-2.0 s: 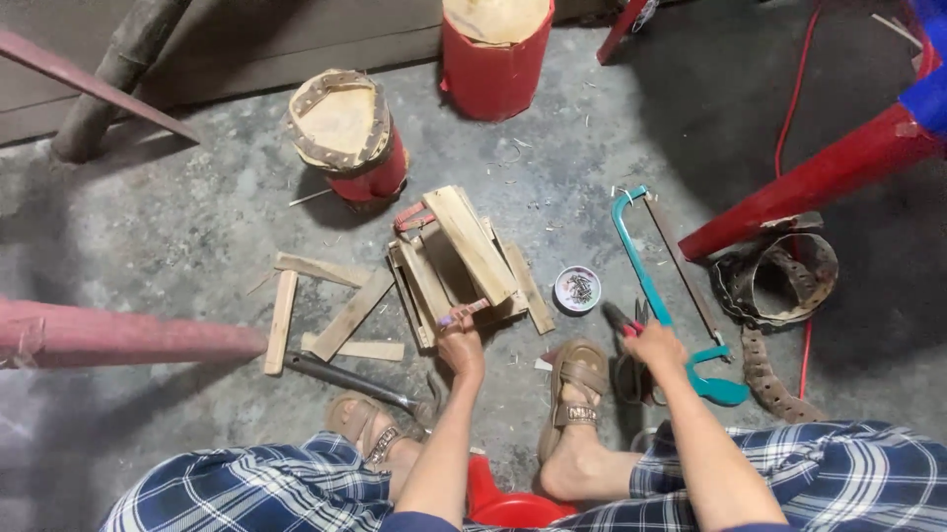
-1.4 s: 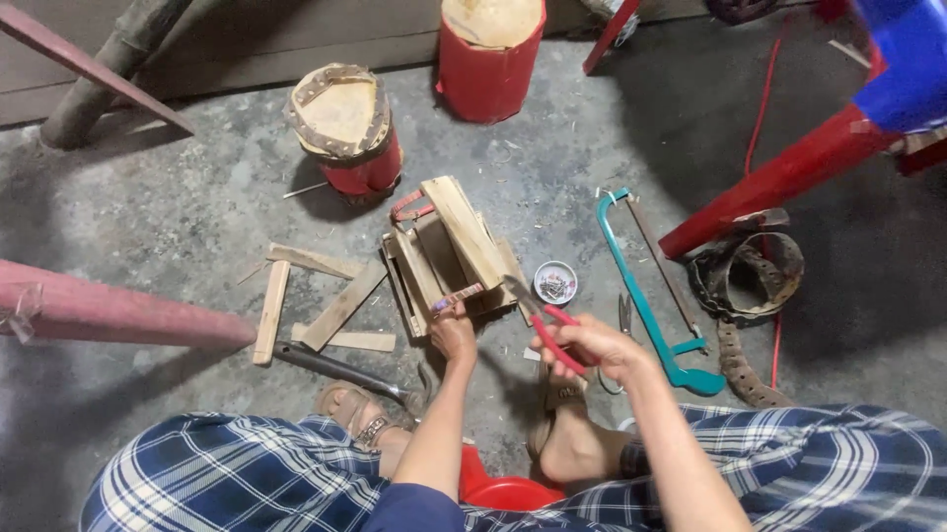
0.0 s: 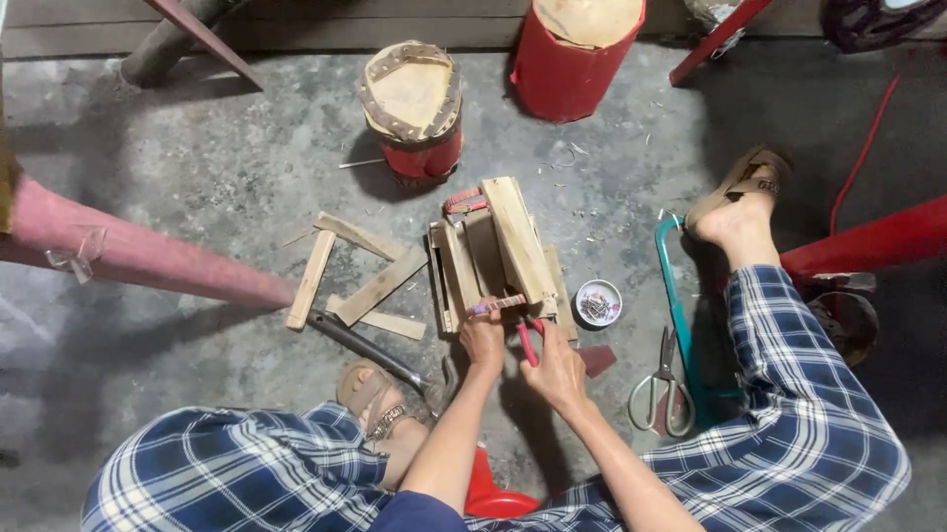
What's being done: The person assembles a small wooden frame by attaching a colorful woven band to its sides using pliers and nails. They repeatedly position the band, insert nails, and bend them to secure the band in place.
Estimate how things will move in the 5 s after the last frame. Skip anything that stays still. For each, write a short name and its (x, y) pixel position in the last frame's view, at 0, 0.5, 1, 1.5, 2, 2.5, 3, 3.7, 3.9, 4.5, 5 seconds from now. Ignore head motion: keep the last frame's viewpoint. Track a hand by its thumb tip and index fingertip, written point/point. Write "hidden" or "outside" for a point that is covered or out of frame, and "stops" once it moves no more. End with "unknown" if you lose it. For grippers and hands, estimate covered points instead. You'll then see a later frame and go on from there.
red-handled pliers: (528, 328) (519, 322) (520, 319) (519, 323) (521, 324) (519, 322) (519, 324) (520, 324) (519, 312) (520, 311) (522, 323)
left hand: (496, 307)/(496, 306) (494, 310)/(494, 306) (494, 314)/(493, 309) (496, 312)/(496, 308) (496, 307)/(496, 304) (496, 312)/(493, 321) (492, 327)/(496, 314) stops
right hand: (528, 359)/(537, 320) (519, 354)/(531, 312) (521, 348)/(537, 308) (522, 348)/(535, 318) (520, 349)/(534, 316) (520, 351)/(533, 324) (519, 350)/(534, 326) (522, 352)/(539, 335) (521, 341)/(539, 316) (518, 339)/(541, 320) (519, 349)/(540, 334)

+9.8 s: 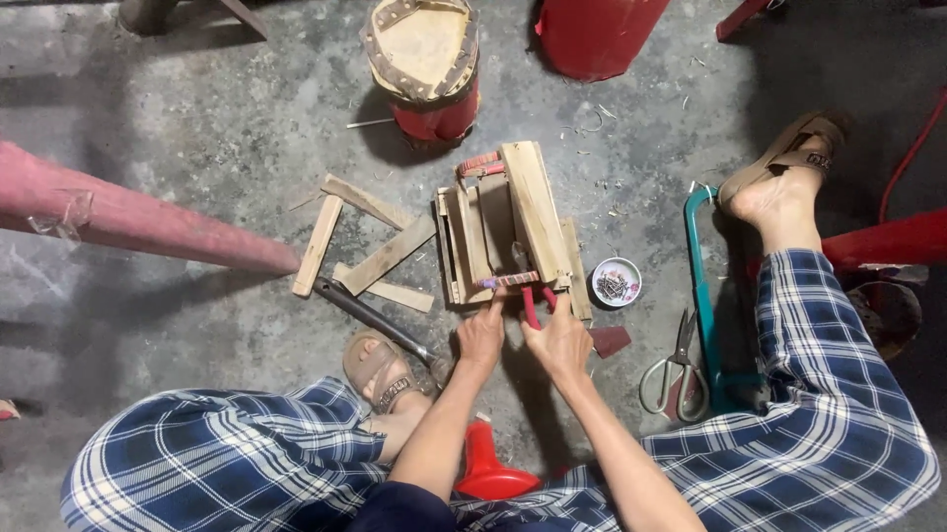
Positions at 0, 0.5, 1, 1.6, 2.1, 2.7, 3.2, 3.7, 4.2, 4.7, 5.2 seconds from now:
red-handled pliers: (533, 294) (527, 306) (561, 319) (556, 356) stops
wooden slat frame with colorful woven rings: (512, 220) (513, 221) (514, 218) (515, 222) (524, 218) (529, 213) (528, 199) stops
loose wooden slat: hidden hidden hidden hidden hidden hidden hidden hidden hidden (467, 235) (452, 193)
left hand: (493, 316)/(502, 286) (494, 317)/(504, 287) (492, 317)/(504, 288) (495, 320)/(508, 287) (514, 295)/(494, 290) (490, 287)/(479, 271) (505, 272)/(506, 267) (502, 269)/(500, 270) (496, 266)/(498, 268) (483, 258)/(490, 268) (492, 261)/(496, 271)
right hand: (524, 319)/(552, 312) (526, 326)/(548, 322) (550, 353)/(574, 337) (559, 285)/(585, 267) (558, 271)/(559, 276) (561, 268)/(560, 275) (564, 266)/(563, 269) (560, 270)/(564, 272) (561, 271)/(564, 272) (567, 273)/(567, 275) (567, 260)/(573, 265)

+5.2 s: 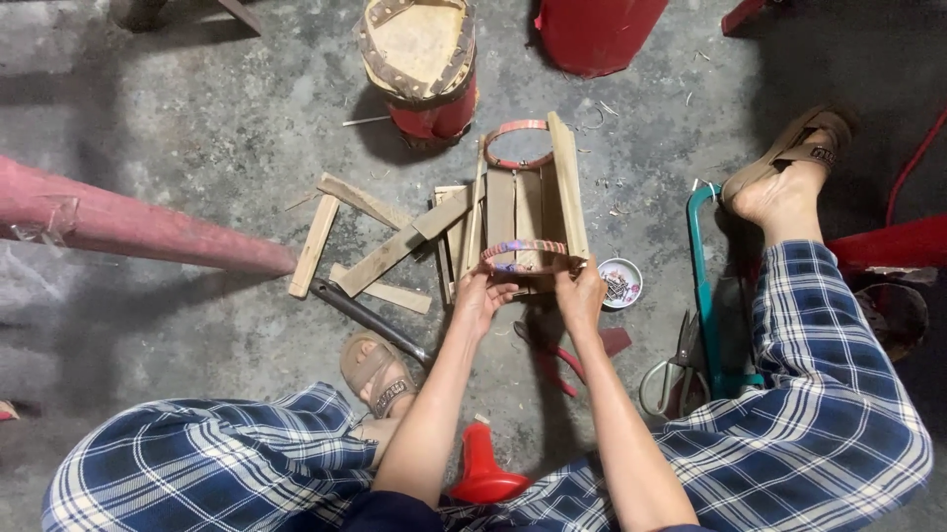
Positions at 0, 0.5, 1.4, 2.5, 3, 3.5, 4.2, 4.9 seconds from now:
wooden slat frame with colorful woven rings: (528, 201) (530, 208) (511, 222) (564, 207) (545, 215) (540, 213) (542, 212) (547, 202)
loose wooden slat: (445, 213) (445, 213) (461, 153) (500, 201) hidden hidden hidden hidden
left hand: (488, 259)/(491, 269) (421, 206)/(401, 184) (419, 180)/(422, 168) (484, 253)/(491, 246) (499, 277)/(485, 245) (507, 282)/(489, 247) (514, 284)/(487, 247) (522, 278)/(492, 269)
right hand: (562, 259)/(569, 263) (562, 260)/(566, 265) (546, 265)/(552, 248) (572, 270)/(580, 270) (576, 274)/(582, 272) (572, 265)/(577, 262) (582, 265)/(582, 256) (583, 254)/(582, 255)

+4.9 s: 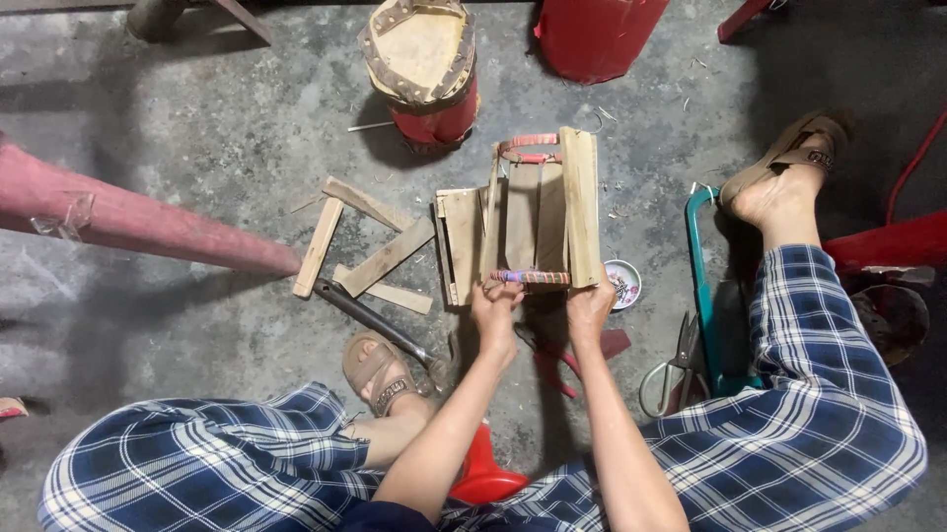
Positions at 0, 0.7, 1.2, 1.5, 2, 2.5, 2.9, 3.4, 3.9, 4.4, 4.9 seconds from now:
red-handled pliers: (550, 358) (550, 358) (550, 358) (550, 358) (541, 353) (546, 311) (540, 313) (546, 302) (549, 301) (543, 307) (556, 353)
left hand: (517, 286)/(488, 276) (512, 286)/(500, 269) (509, 287)/(508, 273) (509, 289)/(514, 279) stops
right hand: (577, 264)/(577, 265) (576, 269)/(577, 262) (576, 269)/(580, 259) (566, 304)/(587, 293) (546, 382)/(563, 356) (538, 340)/(560, 313) (536, 336)/(554, 316) (539, 326)/(563, 299) (542, 318)/(564, 298) (538, 326)/(562, 304) (574, 382)/(579, 361)

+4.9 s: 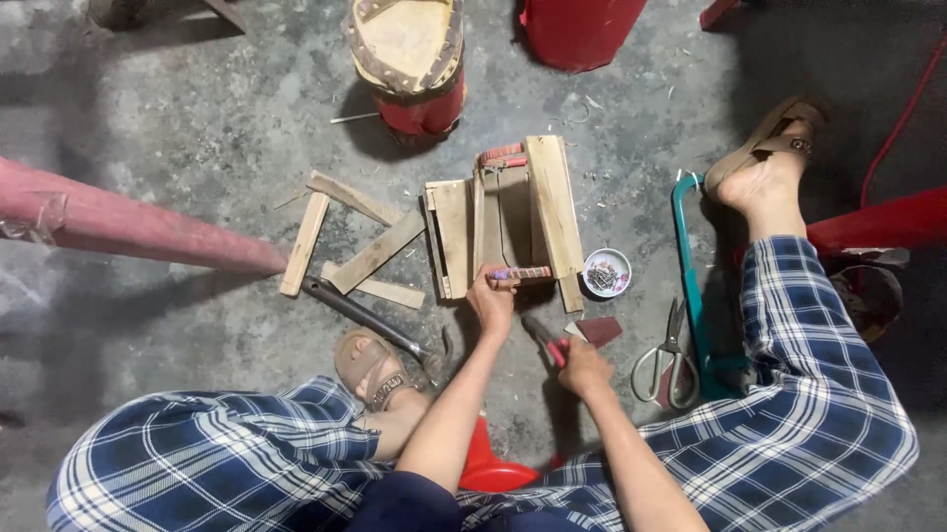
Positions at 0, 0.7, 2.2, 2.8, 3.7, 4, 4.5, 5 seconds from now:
wooden slat frame with colorful woven rings: (528, 211) (541, 209) (596, 170) (612, 154) (591, 169) (595, 174) (583, 184) (560, 191)
left hand: (503, 277)/(508, 271) (517, 274)/(514, 269) (478, 231)/(478, 219) (491, 206)/(518, 207) (526, 234)/(523, 220) (535, 236)/(535, 224) (517, 219)/(511, 203) (483, 221)/(479, 207)
right hand: (566, 371)/(570, 351) (575, 263)/(584, 261) (588, 244)/(586, 245) (636, 231)/(630, 236) (661, 240)/(671, 194) (665, 236)/(674, 190) (619, 243)/(618, 239) (614, 207)/(611, 211)

